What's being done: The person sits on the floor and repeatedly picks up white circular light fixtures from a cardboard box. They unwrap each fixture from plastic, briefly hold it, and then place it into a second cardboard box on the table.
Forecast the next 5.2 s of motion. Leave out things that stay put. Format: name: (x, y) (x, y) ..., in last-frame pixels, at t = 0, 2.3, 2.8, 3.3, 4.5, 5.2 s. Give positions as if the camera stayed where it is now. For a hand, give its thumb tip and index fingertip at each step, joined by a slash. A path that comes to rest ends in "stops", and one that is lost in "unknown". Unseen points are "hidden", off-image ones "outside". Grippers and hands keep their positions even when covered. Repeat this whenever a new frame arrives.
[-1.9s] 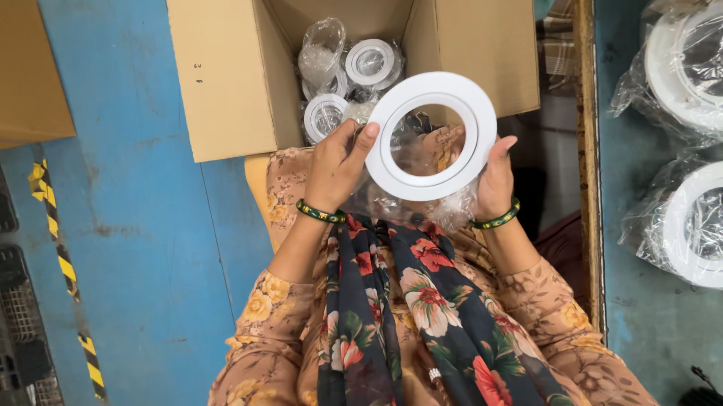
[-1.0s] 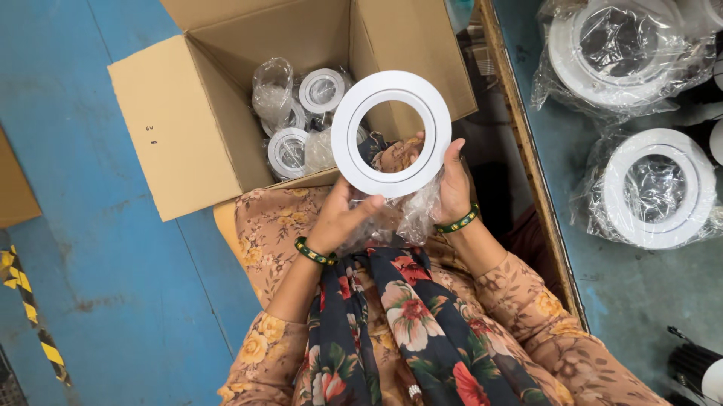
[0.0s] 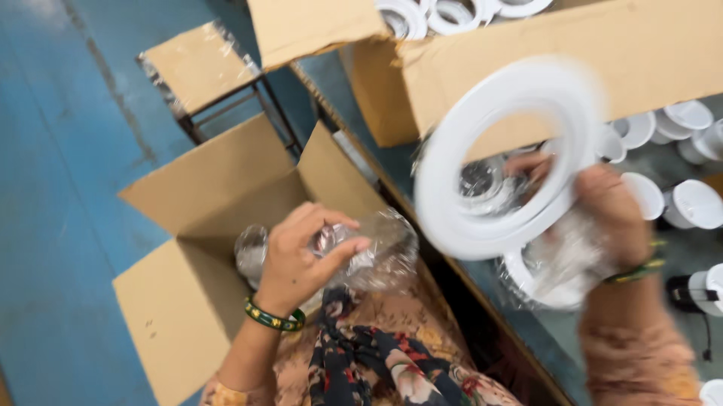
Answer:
white ring light fixture: (511, 158) outside (642, 29) (642, 29) hidden hidden
clear plastic wrapper: (376, 254) hidden hidden (445, 27) (345, 242) (323, 276)
crumpled clear plastic wrapper: (571, 257) outside outside outside (339, 233) (320, 272)
right hand: (585, 179)/(537, 183) (678, 7)/(681, 16) outside/(658, 7) outside (347, 239)/(341, 239) (355, 338)/(339, 331)

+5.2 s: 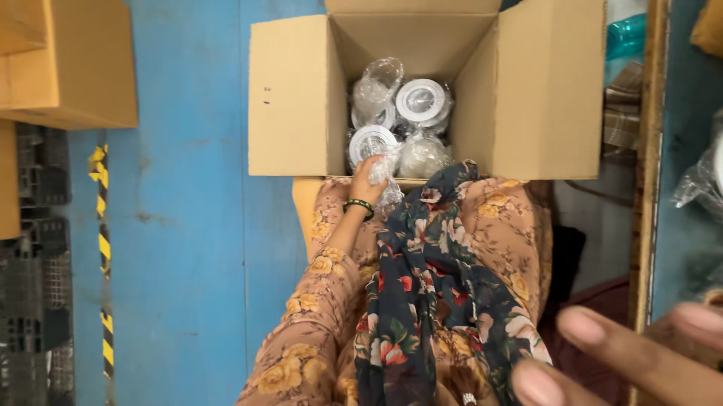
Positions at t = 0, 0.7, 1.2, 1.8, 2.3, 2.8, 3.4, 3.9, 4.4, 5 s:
clear plastic wrapper: (386, 180) (367, 178) (361, 180) hidden hidden hidden (372, 211) (378, 208) (383, 205) (391, 197)
crumpled clear plastic wrapper: (386, 175) (365, 173) (361, 180) hidden hidden hidden hidden hidden hidden hidden
plastic bag stuffed with wrappers: (376, 88) (376, 88) (376, 88) (376, 88) (356, 78) (393, 83) (350, 180) (387, 184) (384, 150) (395, 148)
left hand: (385, 180)/(380, 156) (370, 175)/(363, 153) (362, 160)/(352, 145) (380, 136)/(371, 120) (372, 131)/(362, 119) (411, 135)/(404, 115) (370, 223)/(375, 200) (386, 223)/(384, 212) (383, 200)/(381, 176) (378, 154)/(387, 144)
right hand: (567, 401)/(544, 374) (447, 168)/(446, 158) (389, 186)/(398, 177) (401, 202)/(407, 194) (401, 194)/(404, 196) (394, 186)/(406, 174) (420, 157)/(413, 152) (392, 219)/(402, 180) (409, 170)/(401, 164) (404, 176)/(399, 169)

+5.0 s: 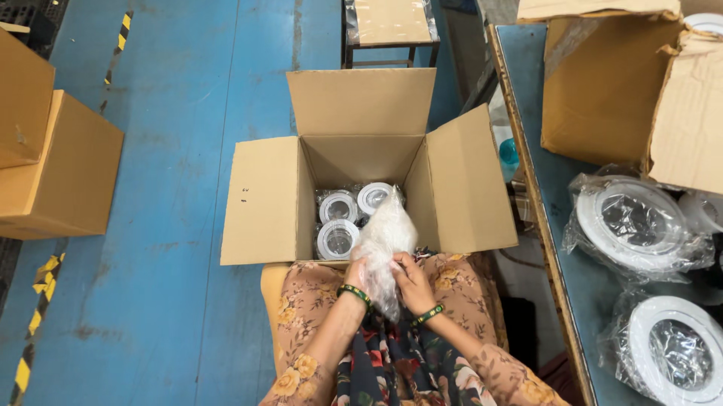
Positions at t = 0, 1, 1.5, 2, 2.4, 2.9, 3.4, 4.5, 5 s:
clear plastic wrapper: (383, 295) (410, 266) hidden hidden hidden hidden hidden hidden hidden
plastic bag stuffed with wrappers: (386, 239) (390, 243) (383, 241) (385, 240) (394, 248) (403, 246) (403, 246) (388, 250) (392, 251)
left hand: (371, 254)/(378, 246) (409, 286)/(403, 256) (391, 262)/(393, 252) (386, 245)/(378, 235) (404, 278)/(398, 249) (401, 268)/(401, 257) (402, 251)/(396, 249) (385, 259)/(390, 246) (370, 253)/(359, 239)
right hand: (394, 270)/(390, 263) (422, 266)/(418, 256) (404, 272)/(401, 265) (400, 276)/(396, 269) (409, 272)/(408, 269) (407, 279)/(407, 276) (406, 280)/(408, 278) (418, 271)/(418, 270) (417, 266)/(418, 266)

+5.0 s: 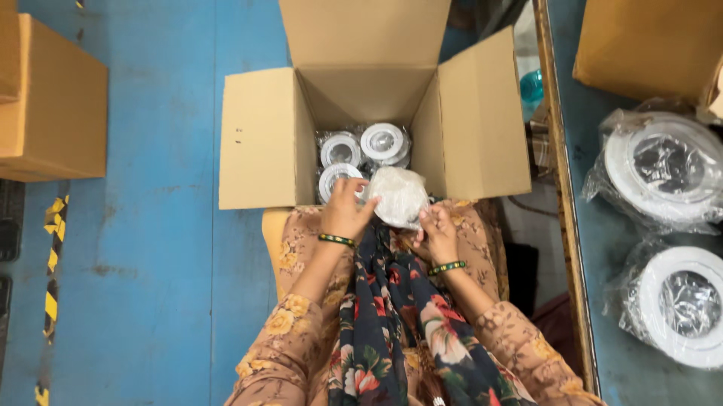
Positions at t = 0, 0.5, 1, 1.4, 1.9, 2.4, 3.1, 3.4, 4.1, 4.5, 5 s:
plastic bag stuffed with wrappers: (398, 196) (393, 198) (401, 201) (406, 203) (396, 201) (386, 197) (381, 204) (388, 203) (398, 204) (397, 204) (396, 210)
left hand: (374, 198)/(363, 185) (369, 195)/(365, 192) (400, 213)/(376, 195) (385, 200)/(386, 189) (368, 202)/(369, 198) (376, 196)/(372, 200) (371, 213)/(364, 210) (393, 223)/(384, 217) (407, 225)/(407, 219) (409, 220)/(409, 214) (410, 218)/(409, 215)
right hand: (423, 213)/(423, 212) (413, 219)/(415, 219) (404, 227)/(412, 231) (395, 237)/(404, 239) (408, 219)/(416, 224) (406, 219)/(412, 217) (392, 231)/(405, 226) (397, 229)/(402, 224) (410, 240)/(408, 245) (408, 247)/(406, 260) (409, 254)/(403, 266)

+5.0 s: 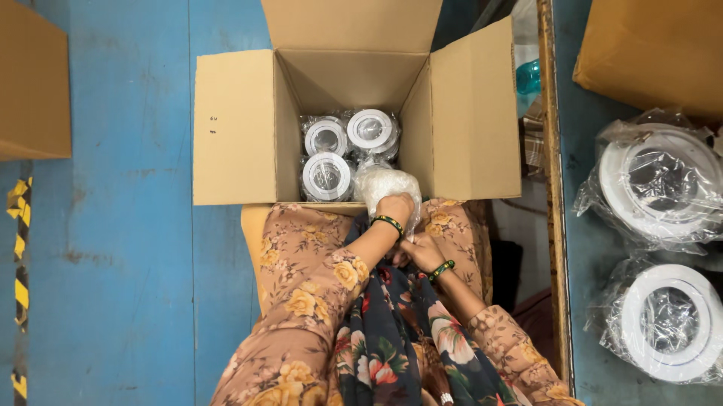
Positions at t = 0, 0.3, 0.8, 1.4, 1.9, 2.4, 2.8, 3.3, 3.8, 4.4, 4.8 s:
white ring light fixture in plastic wrap: (325, 176) (325, 176) (325, 176) (325, 176) (325, 176) (325, 176) (335, 175) (332, 177) (330, 185) (319, 150) (355, 204)
plastic bag stuffed with wrappers: (389, 194) (391, 194) (384, 191) (337, 174) (345, 159) (347, 146) (314, 135) stops
left hand: (403, 203)/(402, 199) (403, 204)/(403, 198) (382, 194)/(379, 191) (331, 173)/(334, 166) (329, 143)/(337, 140) (327, 126)/(324, 124) (332, 165)/(319, 158) (335, 182)/(318, 161) (348, 203)/(344, 194) (305, 170)/(296, 163) (332, 222)/(328, 204)
right hand: (401, 241)/(396, 253) (400, 241)/(396, 254) (391, 241)/(393, 252) (362, 227)/(367, 206) (370, 230)/(375, 218) (370, 231)/(374, 215) (370, 229)/(373, 212) (369, 229)/(372, 211) (369, 230)/(371, 214) (360, 213)/(366, 199) (389, 213)/(375, 214)

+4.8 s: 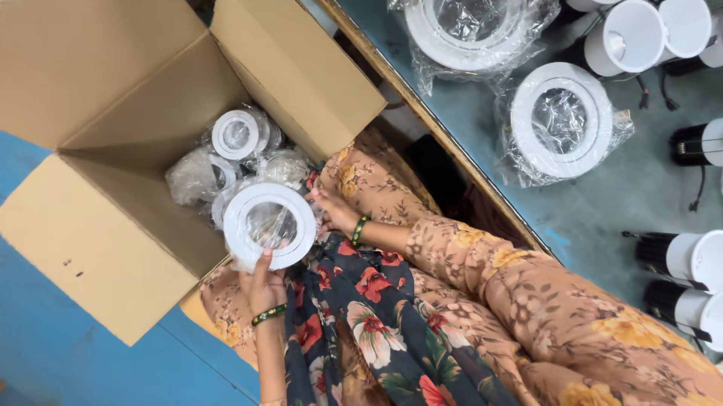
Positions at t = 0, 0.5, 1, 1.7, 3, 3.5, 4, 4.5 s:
white ring light fixture in plastic wrap: (269, 226) (298, 219) (303, 222) (293, 225) (320, 264) (326, 268) (307, 279) (297, 279)
left hand: (267, 251)/(253, 236) (296, 250)/(287, 233) (277, 243)/(281, 232) (261, 239)/(242, 221) (318, 259)/(296, 234) (316, 236)/(300, 233) (275, 263)/(276, 252) (259, 248)/(260, 244)
right hand: (315, 192)/(306, 200) (333, 179)/(316, 185) (340, 183)/(326, 186) (345, 197)/(337, 201) (296, 238)/(310, 237) (290, 232)/(320, 230) (284, 245)/(307, 234) (285, 260)/(299, 241)

